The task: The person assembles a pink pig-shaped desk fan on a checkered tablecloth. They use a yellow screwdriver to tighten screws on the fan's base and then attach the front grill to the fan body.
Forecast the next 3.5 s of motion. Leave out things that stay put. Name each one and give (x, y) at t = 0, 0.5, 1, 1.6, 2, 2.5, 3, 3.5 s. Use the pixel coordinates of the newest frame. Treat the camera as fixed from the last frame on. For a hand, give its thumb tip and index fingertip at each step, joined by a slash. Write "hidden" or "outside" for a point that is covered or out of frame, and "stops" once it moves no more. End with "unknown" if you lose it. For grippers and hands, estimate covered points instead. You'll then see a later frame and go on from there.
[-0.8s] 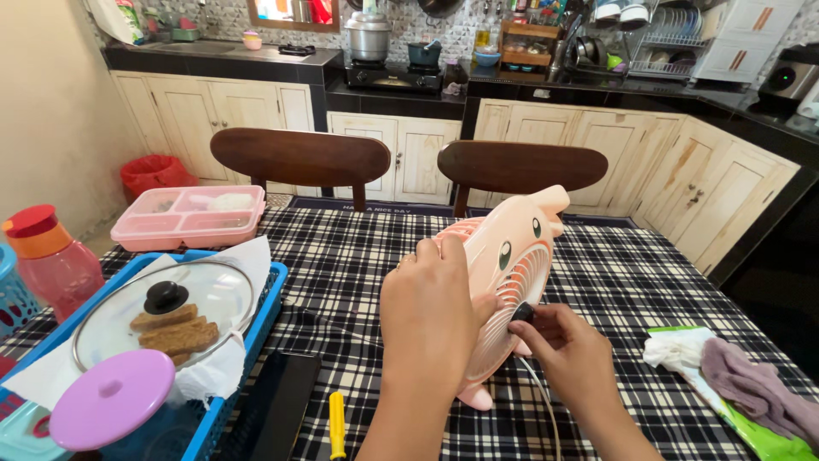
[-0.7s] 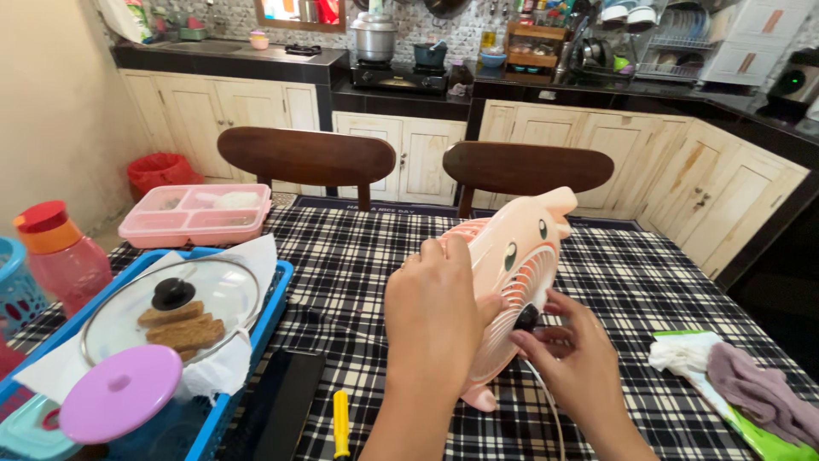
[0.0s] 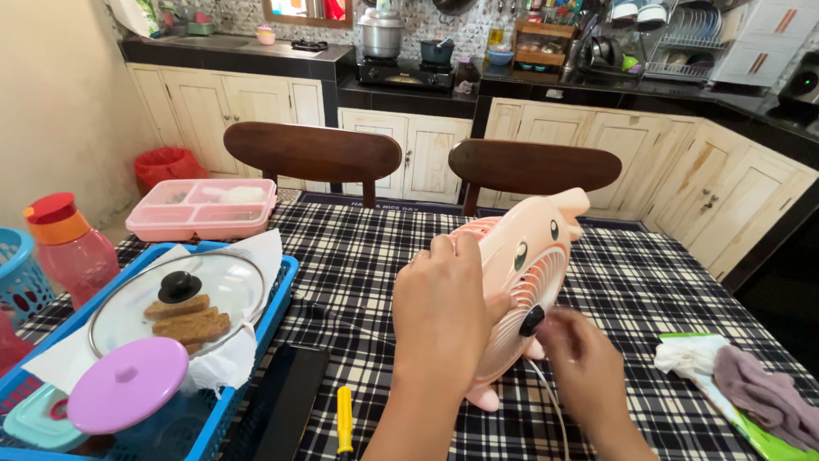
pink pig-shaped desk fan: (514, 292) (509, 291) (510, 288) (509, 291) (510, 288) (509, 291) (522, 306) (494, 298)
left hand: (505, 302)/(468, 253) (504, 303)/(464, 258) (510, 301)/(467, 258) (512, 303)/(465, 260) (506, 302)/(467, 264) (506, 294)/(467, 258) (506, 282)/(490, 240) (482, 408)/(470, 416)
right hand: (543, 333)/(551, 308) (534, 330)/(540, 311) (533, 323)/(537, 309) (527, 339)/(535, 312) (533, 318)/(536, 309) (525, 331)/(538, 305) (381, 455)/(367, 442) outside

